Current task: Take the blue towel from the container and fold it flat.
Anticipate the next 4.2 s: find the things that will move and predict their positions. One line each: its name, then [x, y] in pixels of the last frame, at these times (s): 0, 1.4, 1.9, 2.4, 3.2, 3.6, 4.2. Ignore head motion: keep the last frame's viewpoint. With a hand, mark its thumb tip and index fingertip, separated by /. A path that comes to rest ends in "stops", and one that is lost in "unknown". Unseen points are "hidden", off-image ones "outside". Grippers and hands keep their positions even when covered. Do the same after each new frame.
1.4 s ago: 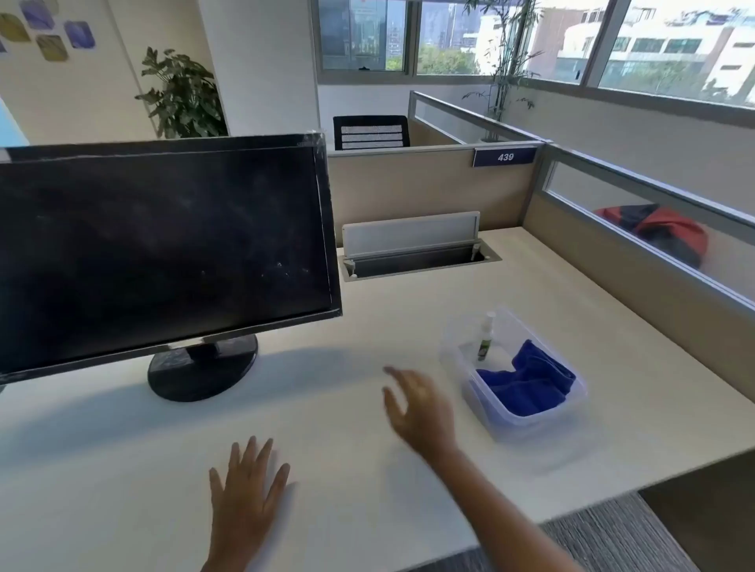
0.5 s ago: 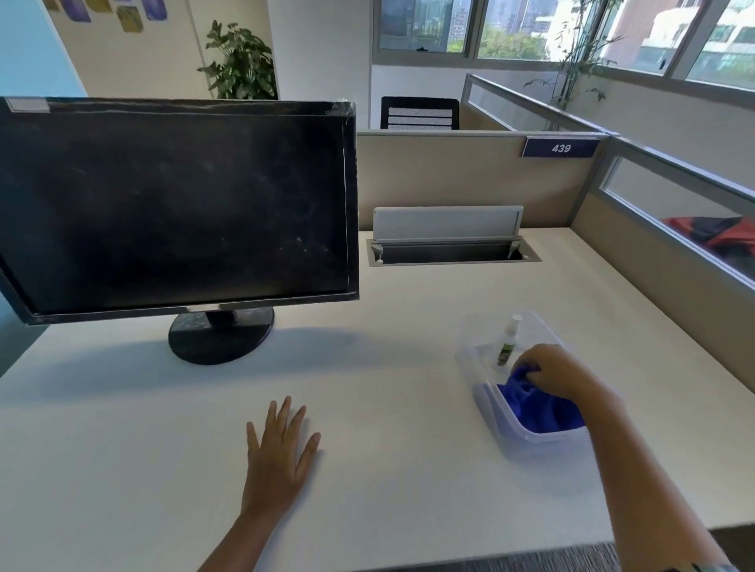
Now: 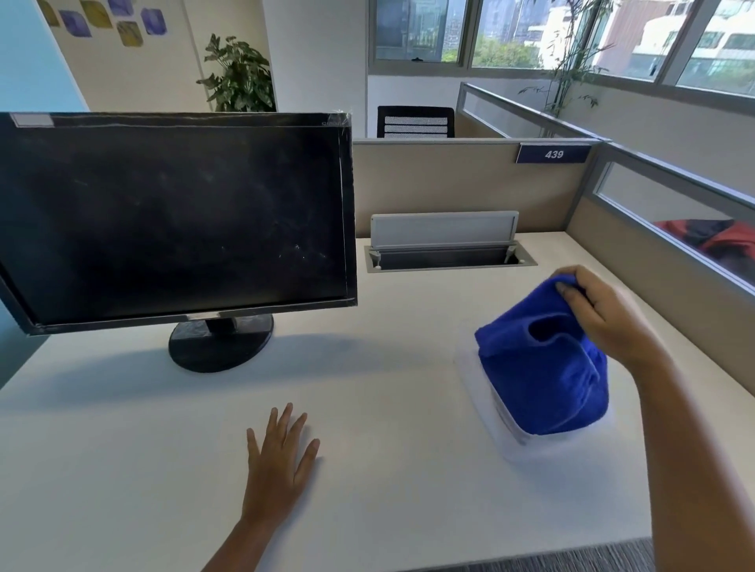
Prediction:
blue towel: [545, 360] [331, 449] [307, 432] [317, 459] [312, 453] [327, 453] [322, 462]
left hand: [317, 442]/[307, 420] [282, 440]/[291, 415] [266, 423]/[276, 405] [270, 432]/[251, 419] [367, 479]/[374, 443] [345, 448]/[338, 417] [308, 442]/[289, 402]
right hand: [564, 285]/[546, 283] [363, 413]/[372, 413] [354, 365]/[345, 365] [374, 399]/[375, 374] [371, 389]/[367, 384] [371, 374]/[373, 360] [333, 388]/[343, 357]

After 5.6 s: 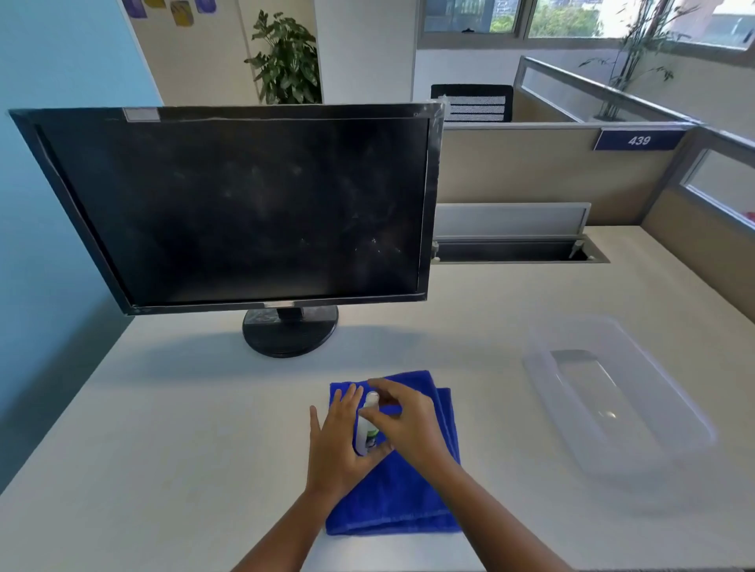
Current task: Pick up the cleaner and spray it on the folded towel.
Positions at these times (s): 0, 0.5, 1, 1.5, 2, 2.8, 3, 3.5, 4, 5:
small white spray bottle: [367, 425] [363, 428] [363, 428] [360, 428] [359, 428] [377, 448] [378, 452] [379, 454] [375, 457] [381, 430]
small clear bottle cap: [372, 399] [368, 401] [428, 271] [494, 373] [491, 376] [486, 379] stops
left hand: [394, 439]/[361, 386] [385, 430]/[370, 392] [380, 430]/[368, 393] [382, 430]/[366, 392] [384, 429]/[365, 390] [345, 434]/[332, 388] [341, 428]/[331, 391] stops
right hand: [363, 406]/[368, 381] [359, 403]/[365, 399] [417, 273]/[417, 269] [487, 378]/[496, 372] [427, 371]/[448, 351] [379, 395]/[365, 424] [372, 401]/[358, 424] [369, 397]/[363, 429] [359, 405]/[359, 433] [350, 407]/[365, 413]

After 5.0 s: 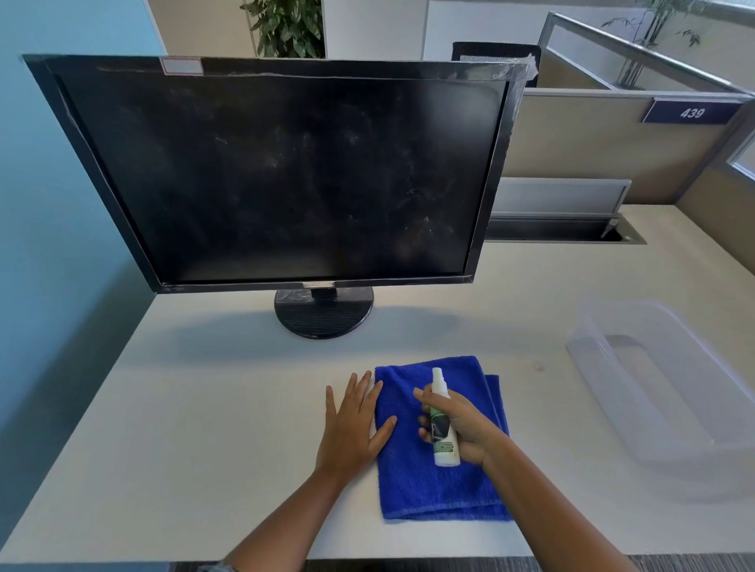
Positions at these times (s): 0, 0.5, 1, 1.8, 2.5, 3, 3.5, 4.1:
small white spray bottle: [442, 420] [447, 430] [439, 425] [492, 429] [455, 489] [499, 487] [448, 439] [453, 442]
right hand: [409, 396]/[421, 401] [425, 375]/[424, 416] [409, 375]/[414, 412] [463, 385]/[473, 410] [420, 436]/[433, 473] [466, 432]/[478, 467] [421, 393]/[429, 419] [427, 390]/[435, 421]

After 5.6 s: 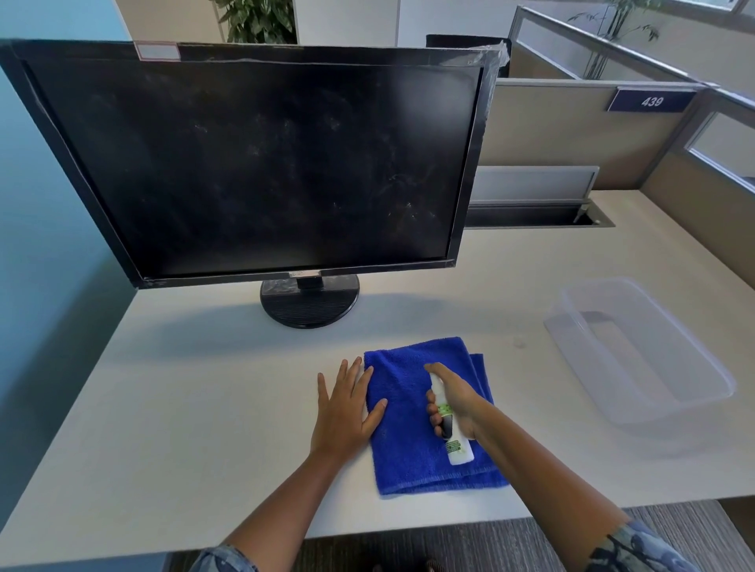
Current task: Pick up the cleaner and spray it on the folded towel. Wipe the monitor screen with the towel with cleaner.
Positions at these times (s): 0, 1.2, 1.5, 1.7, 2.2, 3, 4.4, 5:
blue towel: [431, 416] [431, 416] [431, 416] [431, 416] [431, 416] [434, 424] [510, 209] [288, 151]
small white spray bottle: [449, 420] [560, 356] [555, 356] [555, 356] [555, 356] [555, 356] hidden hidden
left hand: [383, 398]/[368, 364] [383, 397]/[369, 364] [383, 397]/[369, 364] [384, 398]/[369, 365] [384, 397]/[369, 364] [385, 397]/[367, 362] [218, 265]/[188, 241] [69, 2]/outside
right hand: [424, 367]/[433, 400] [532, 346]/[567, 339] [540, 344]/[599, 333] [563, 335]/[607, 329] [428, 381]/[430, 339] [462, 395]/[466, 380] [522, 208]/[493, 207] [274, 143]/[313, 109]

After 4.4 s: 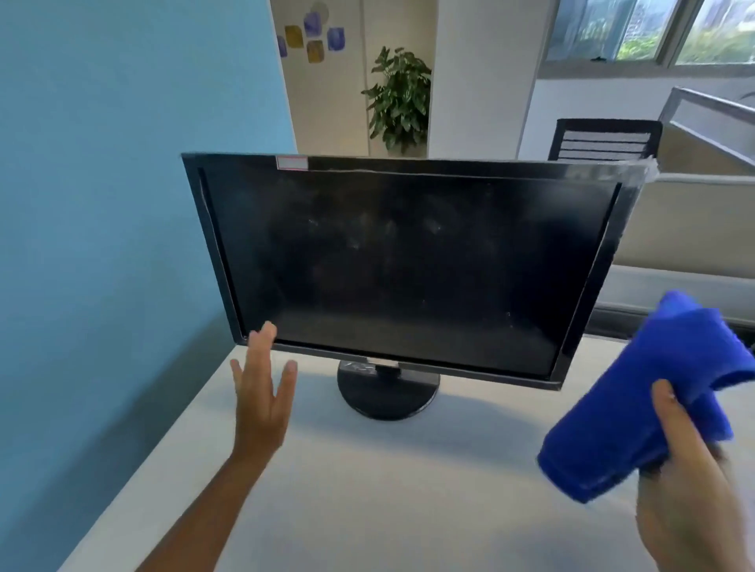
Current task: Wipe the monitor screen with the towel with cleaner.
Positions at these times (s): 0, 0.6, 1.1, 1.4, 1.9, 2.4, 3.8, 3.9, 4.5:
blue towel: [646, 395] [385, 263] [391, 265] [373, 261] [270, 246] [293, 334] [327, 253] [296, 258] [371, 253]
left hand: [292, 357]/[276, 325] [235, 132]/[234, 98] [241, 145]/[272, 135] [244, 157]/[274, 141] [239, 149]/[274, 138] [229, 139]/[271, 138] [228, 156]/[270, 142] [238, 156]/[271, 145] [246, 169]/[263, 148]
right hand: [667, 381]/[620, 354] [370, 245]/[415, 214] [372, 246]/[418, 211] [362, 221]/[416, 205] [208, 233]/[243, 199] [240, 344]/[257, 305] [318, 215]/[375, 204] [263, 238]/[305, 207] [361, 230]/[400, 199]

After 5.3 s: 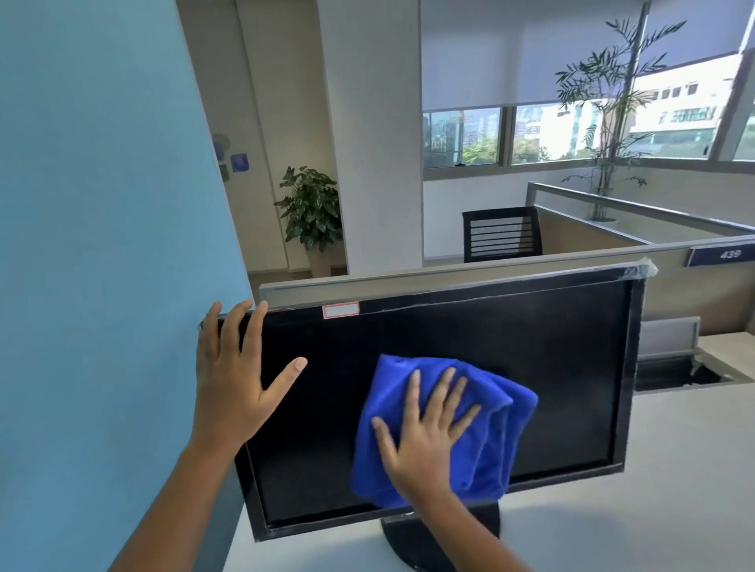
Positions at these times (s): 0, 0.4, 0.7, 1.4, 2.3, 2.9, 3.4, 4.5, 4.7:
blue towel: [442, 430] [478, 385] [595, 366] [438, 451] [456, 373] [359, 491] [452, 429] [438, 471] [388, 478]
left hand: [301, 350]/[263, 310] [302, 343]/[263, 311] [301, 345]/[261, 310] [298, 346]/[261, 311] [287, 343]/[261, 307] stops
right hand: [371, 423]/[408, 376] [429, 368]/[453, 317] [553, 330]/[599, 301] [376, 466]/[389, 408] [398, 339]/[452, 305] [299, 525]/[299, 464] [400, 415]/[423, 369] [375, 450]/[444, 415] [320, 479]/[358, 423]

